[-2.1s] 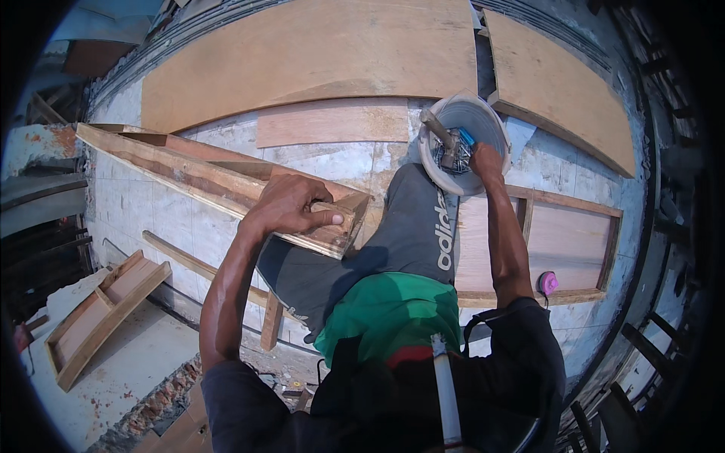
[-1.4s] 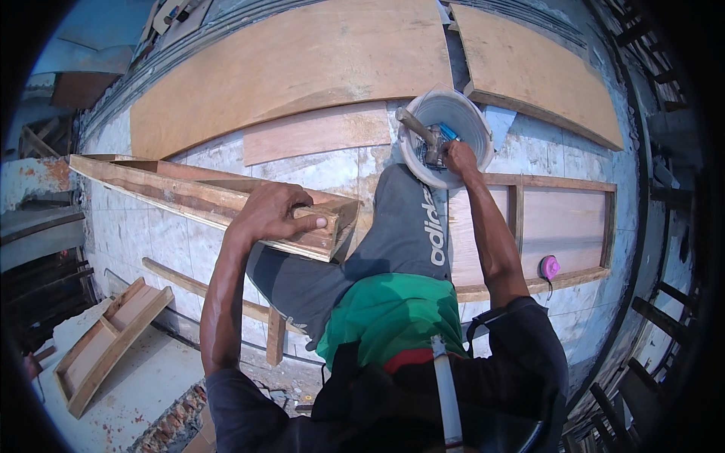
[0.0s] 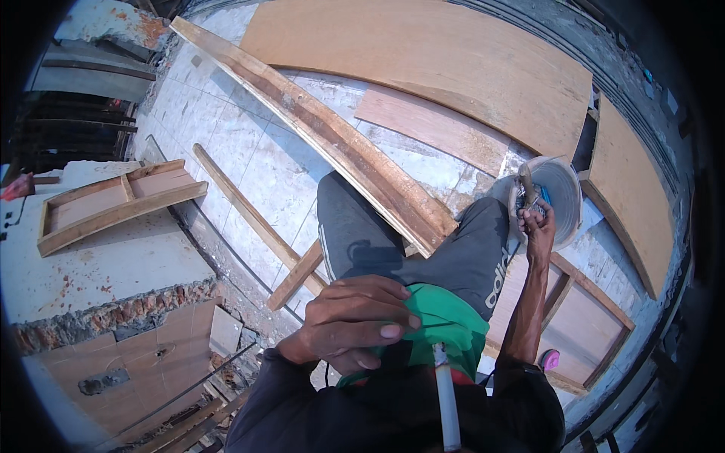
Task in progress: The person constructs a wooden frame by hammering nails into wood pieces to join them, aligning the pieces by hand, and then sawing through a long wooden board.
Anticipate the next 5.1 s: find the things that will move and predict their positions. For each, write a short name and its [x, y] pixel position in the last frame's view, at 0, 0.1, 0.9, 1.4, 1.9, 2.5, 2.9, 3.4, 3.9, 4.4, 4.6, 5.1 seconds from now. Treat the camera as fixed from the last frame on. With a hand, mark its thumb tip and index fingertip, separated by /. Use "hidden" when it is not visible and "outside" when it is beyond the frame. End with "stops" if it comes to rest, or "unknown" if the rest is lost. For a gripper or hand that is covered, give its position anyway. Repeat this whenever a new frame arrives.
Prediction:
medium wooden frame with plywood backing: [323, 130] [323, 130] [323, 130] [323, 130] [323, 130] [337, 125] [337, 113] [335, 109] [330, 102] stops
metal nail: [532, 213] [527, 202] [475, 182] [475, 184] [506, 206] [498, 231] [494, 207] [460, 189] [470, 181] [463, 189] [461, 188] [435, 185]
white cigarette: [446, 396] [446, 396] [327, 263] hidden hidden hidden hidden hidden hidden hidden hidden hidden
left hand: [380, 368]/[400, 322] [333, 419]/[363, 383] [269, 302]/[275, 268] [364, 283]/[360, 276] [352, 197]/[344, 182] [454, 213]/[418, 187] [463, 198]/[439, 180] [467, 205]/[447, 178] [458, 181]/[459, 170] [453, 200]/[455, 186] [455, 203]/[454, 189] [446, 198]/[445, 194]
right hand: [526, 210]/[534, 200] [518, 206]/[532, 189] [473, 182]/[490, 158] [468, 186]/[489, 162] [498, 207]/[513, 191] [497, 234]/[508, 217] [492, 213]/[502, 197] [466, 190]/[467, 183] [484, 194]/[486, 184] [470, 198]/[474, 188] [469, 200]/[475, 191] [533, 175]/[531, 177]

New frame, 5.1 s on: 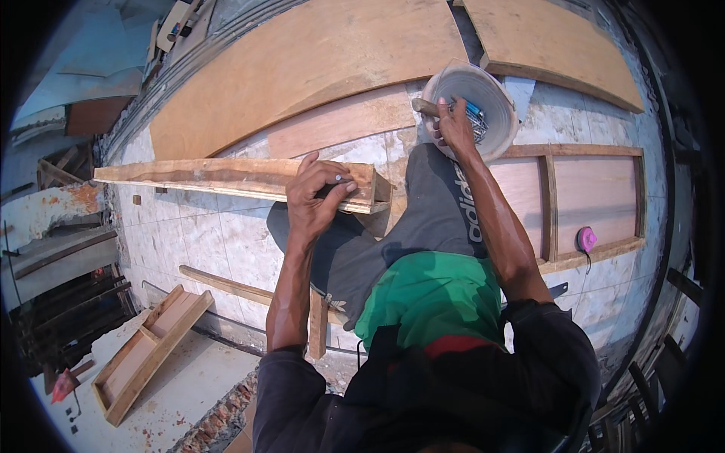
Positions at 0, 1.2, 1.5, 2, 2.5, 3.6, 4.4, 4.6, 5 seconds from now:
ball-peen hammer with wooden handle: [439, 112] [460, 149] [435, 144] [411, 141] [416, 132] [427, 158] [467, 147] [474, 157] [432, 169]
metal nail: [339, 179] [346, 178] [352, 180] [352, 185] [352, 185] hidden [351, 194] stops
left hand: [356, 182]/[352, 180] [360, 181]/[355, 178] [363, 181]/[357, 177] [368, 185]/[356, 178] [368, 186]/[359, 179] [370, 184]/[363, 179] [342, 177]/[341, 165] [343, 184]/[335, 162] [362, 167]/[344, 170]
right hand: [441, 100]/[445, 103] [458, 172]/[456, 162] [442, 181]/[447, 162] [424, 189]/[424, 157] [423, 188]/[422, 149] [436, 207]/[434, 169] [451, 195]/[452, 168] [452, 191]/[457, 168] [422, 195]/[428, 178]

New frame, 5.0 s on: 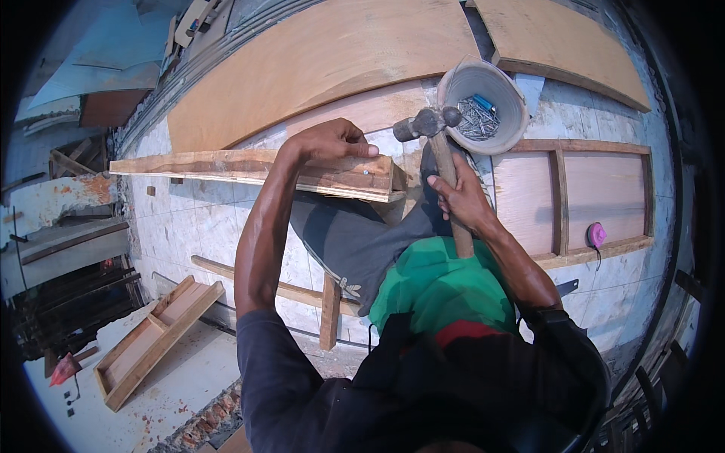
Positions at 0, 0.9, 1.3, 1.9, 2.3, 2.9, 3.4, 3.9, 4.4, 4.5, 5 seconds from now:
medium wooden frame with plywood backing: [249, 168] [253, 170] [252, 170] [253, 171] [251, 171] [252, 173] [254, 169] [258, 159] [276, 154] [271, 159] [278, 158]
ball-peen hammer with wooden handle: [442, 159] [441, 151] [444, 143] [442, 120] [423, 141] [395, 141] [408, 108] [419, 147] [424, 155] [432, 138] [446, 146]
left hand: [376, 152]/[358, 157] [364, 168]/[372, 159] [362, 168]/[372, 162] [366, 164]/[374, 160] [365, 160]/[366, 153] [368, 166]/[356, 152] [372, 159]/[369, 149] [379, 155]/[380, 142] [385, 152]/[379, 136] [382, 154]/[376, 138] [379, 150]/[371, 136]
right hand: [433, 179]/[438, 165] [435, 177]/[447, 164] [438, 152]/[437, 145] [441, 145]/[437, 134] [423, 162]/[422, 154] [417, 154]/[402, 150] [418, 132]/[420, 115] [454, 174]/[435, 137] [453, 175]/[436, 139] [458, 171]/[443, 131] [462, 180]/[457, 143]

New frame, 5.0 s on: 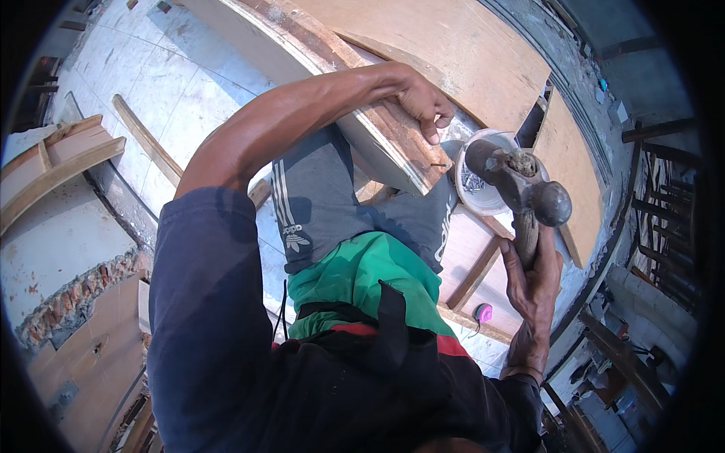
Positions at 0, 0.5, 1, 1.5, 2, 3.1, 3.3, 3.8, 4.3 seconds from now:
ball-peen hammer with wooden handle: [524, 215] [538, 207] [541, 223] [557, 229] [569, 241] [620, 300] [507, 214] [510, 206] [509, 205]
left hand: [442, 149]/[439, 130] [439, 154]/[437, 133] [441, 152]/[437, 131] [443, 153]/[438, 133] [442, 149]/[438, 131] [443, 149]/[439, 130] [447, 146]/[444, 132] [441, 146]/[440, 132] [425, 162]/[426, 147]
right hand: [516, 245]/[532, 221] [518, 240]/[537, 222] [516, 245]/[530, 236] [527, 248]/[541, 240] [534, 257]/[547, 246] [580, 271]/[593, 255] [500, 240]/[516, 228] [496, 234]/[511, 219] [494, 210]/[494, 207]

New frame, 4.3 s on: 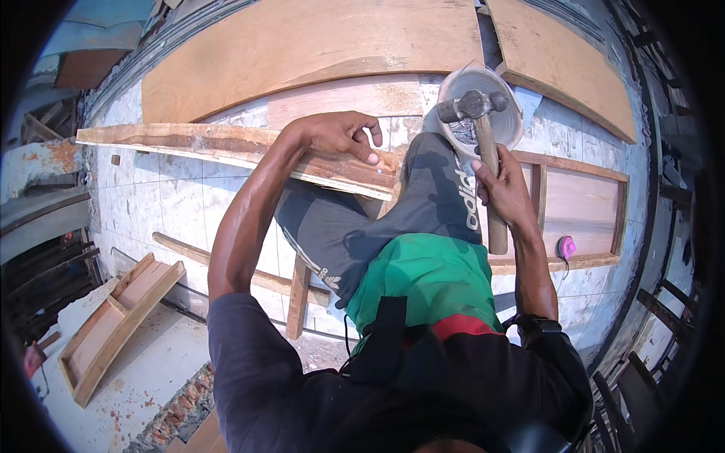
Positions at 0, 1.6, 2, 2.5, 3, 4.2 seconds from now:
medium wooden frame with plywood backing: [238, 145] [171, 192] [165, 195] [164, 193] [118, 245] [113, 203]
left hand: [377, 163]/[377, 146] [331, 178]/[259, 201] [322, 176]/[261, 193] [292, 194]/[285, 186] [265, 282]/[188, 244] [286, 217]/[255, 225]
right hand: [474, 157]/[476, 153] [378, 204]/[387, 169] [367, 212]/[373, 178] [329, 207]/[334, 143] [279, 241]/[260, 180] [143, 195]/[138, 174]

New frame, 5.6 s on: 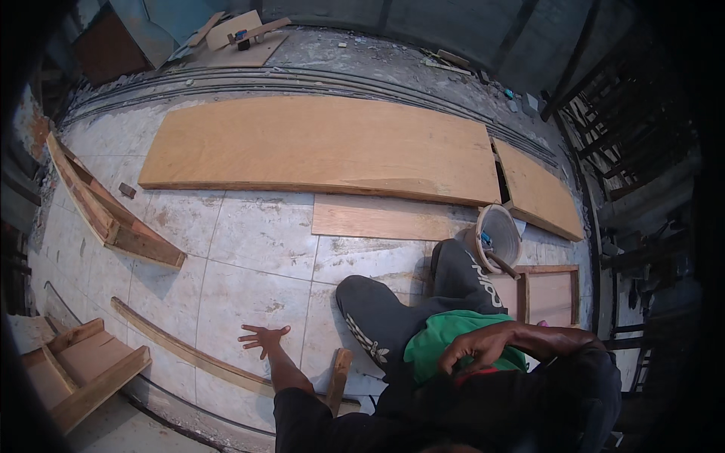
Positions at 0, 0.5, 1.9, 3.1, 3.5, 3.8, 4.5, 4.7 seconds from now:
large plywood-faced framed panel: [328, 145] [328, 145] [328, 145] [376, 177] [380, 171] [392, 153] [384, 133] [387, 123]
left hand: [288, 326]/[241, 327] [269, 316]/[250, 315] [356, 256]/[343, 249] [305, 194]/[314, 189] [309, 184]/[319, 176] [303, 164]/[315, 168] [341, 119]/[334, 127] [340, 100]/[332, 111]
right hand: [456, 383]/[453, 383] [496, 389]/[491, 387] [533, 276]/[527, 279] [426, 204]/[423, 182] [426, 209]/[422, 182] [441, 187]/[437, 164] [471, 161]/[469, 132] [463, 140]/[456, 110]

